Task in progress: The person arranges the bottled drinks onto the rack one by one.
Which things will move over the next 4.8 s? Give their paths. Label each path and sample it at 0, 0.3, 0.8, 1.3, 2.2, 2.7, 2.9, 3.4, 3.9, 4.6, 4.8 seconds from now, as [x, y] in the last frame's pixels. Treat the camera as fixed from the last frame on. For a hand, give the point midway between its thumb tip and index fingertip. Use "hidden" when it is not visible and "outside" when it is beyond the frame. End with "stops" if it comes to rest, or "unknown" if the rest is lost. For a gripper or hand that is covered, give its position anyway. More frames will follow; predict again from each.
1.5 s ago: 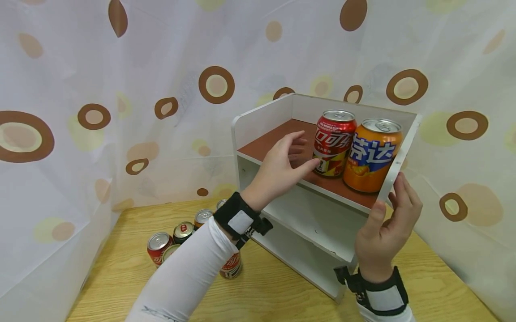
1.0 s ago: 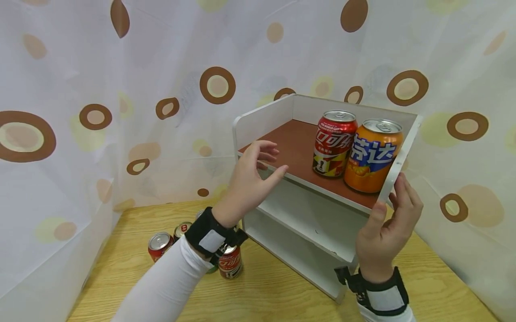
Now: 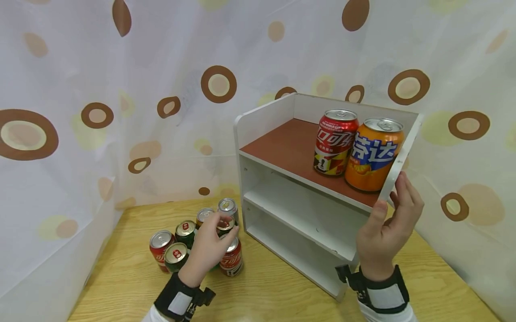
left hand: [243, 221] [243, 229] [243, 237] [244, 240] [246, 244] [248, 245] stops

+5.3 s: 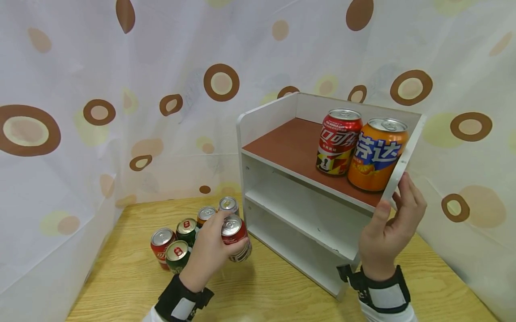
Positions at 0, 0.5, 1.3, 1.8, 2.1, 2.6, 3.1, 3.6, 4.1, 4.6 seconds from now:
red Coca-Cola can with blue and white graphic: [237, 239] [235, 222] [238, 182] [246, 156] [253, 144] [263, 136] [272, 138] [277, 139] stops
left hand: [248, 224] [246, 205] [249, 166] [257, 139] [264, 126] [274, 117] [282, 119] [290, 118] [291, 119] [287, 126]

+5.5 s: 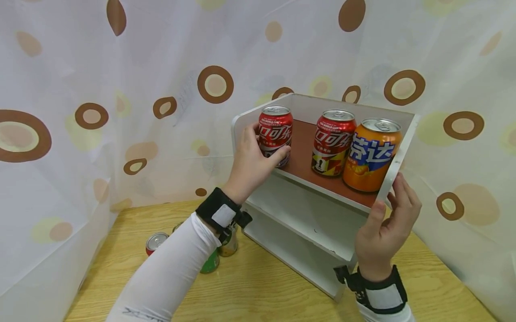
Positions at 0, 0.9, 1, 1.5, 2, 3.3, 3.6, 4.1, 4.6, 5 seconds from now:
red Coca-Cola can with blue and white graphic: [276, 138] [278, 135] [279, 135] [281, 133] [281, 133] [292, 134] [300, 136] stops
left hand: [281, 137] [282, 136] [282, 136] [285, 134] [280, 137] [290, 141] [296, 143] [298, 145] [280, 152] [237, 179]

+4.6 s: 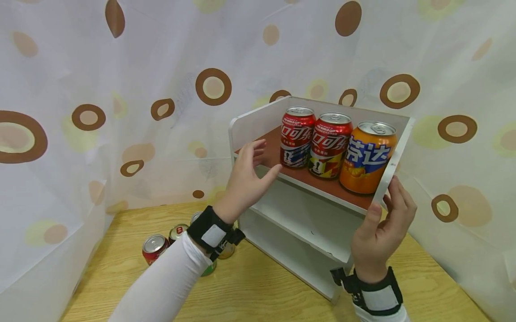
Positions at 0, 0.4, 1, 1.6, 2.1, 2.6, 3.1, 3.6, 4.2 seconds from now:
left hand: [278, 154] [235, 181] [193, 221] [183, 252] [189, 252] [190, 254] stops

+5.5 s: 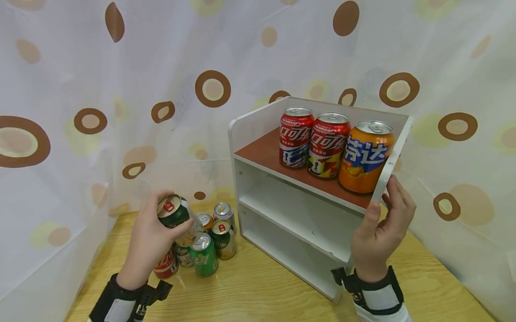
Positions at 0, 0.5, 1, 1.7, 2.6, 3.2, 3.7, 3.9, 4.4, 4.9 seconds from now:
dark green and cream kvass can: [180, 220] [192, 190] [202, 171] [221, 148] [239, 134] [243, 135] [246, 134] [247, 134] [251, 133] [257, 133]
left hand: [191, 205] [202, 177] [212, 158] [233, 135] [249, 121] [252, 120] [254, 118] [256, 119] [258, 118] [265, 117]

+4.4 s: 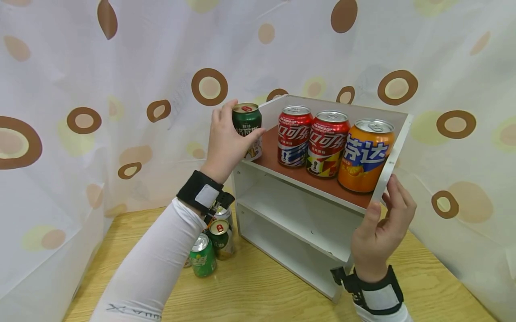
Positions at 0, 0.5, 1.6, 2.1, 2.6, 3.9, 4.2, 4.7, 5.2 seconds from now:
dark green and cream kvass can: [248, 132] [254, 132] [255, 132] [258, 131] [262, 131] stops
left hand: [256, 117] [262, 116] [260, 131] [262, 130] [265, 130] [216, 157] [214, 193] [217, 228] [216, 236]

